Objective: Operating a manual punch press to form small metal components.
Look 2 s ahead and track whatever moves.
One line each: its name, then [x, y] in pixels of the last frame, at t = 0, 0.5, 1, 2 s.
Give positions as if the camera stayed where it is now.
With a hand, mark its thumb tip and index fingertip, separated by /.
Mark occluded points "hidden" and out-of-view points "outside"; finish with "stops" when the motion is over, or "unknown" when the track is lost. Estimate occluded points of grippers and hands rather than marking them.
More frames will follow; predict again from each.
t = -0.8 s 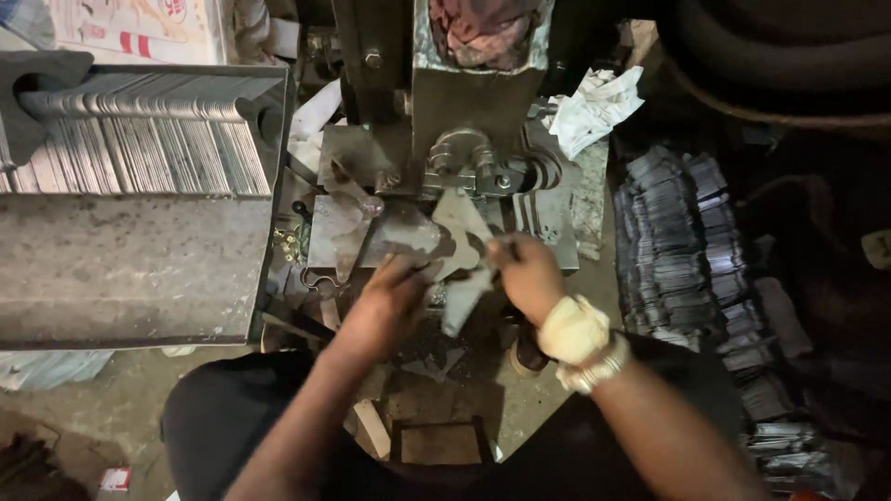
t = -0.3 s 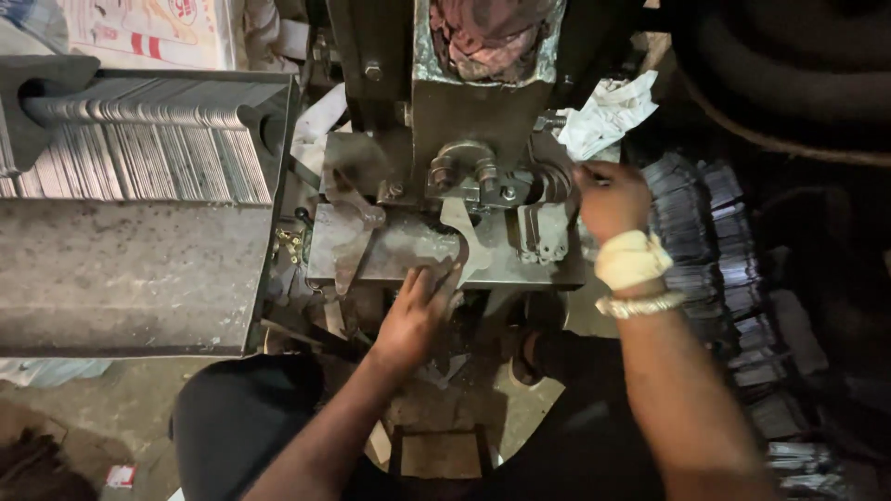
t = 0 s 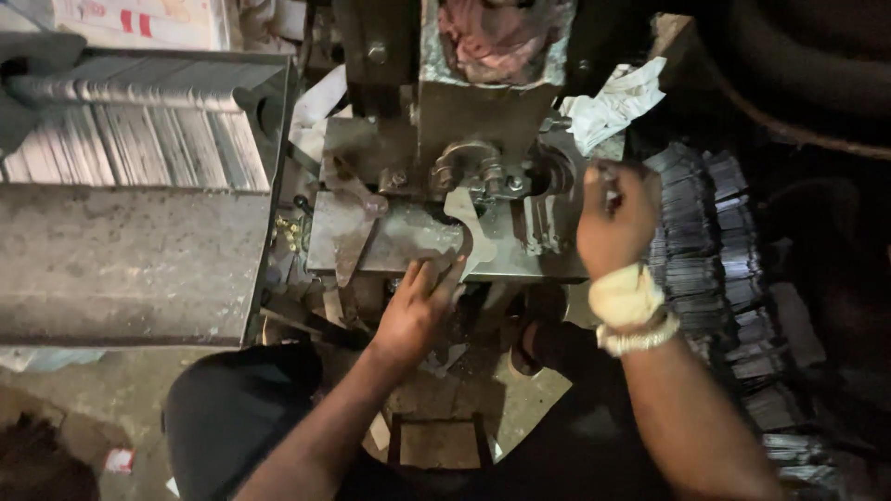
notched flat metal plate: [482, 248] [460, 255] [472, 252] [601, 240]
left hand: [450, 300]/[460, 258] [443, 310]/[451, 276] [375, 270]/[369, 256] [422, 303]/[416, 306]
right hand: [583, 178]/[589, 171] [478, 287]/[460, 253] [469, 223]/[456, 236] [616, 226]/[613, 224]

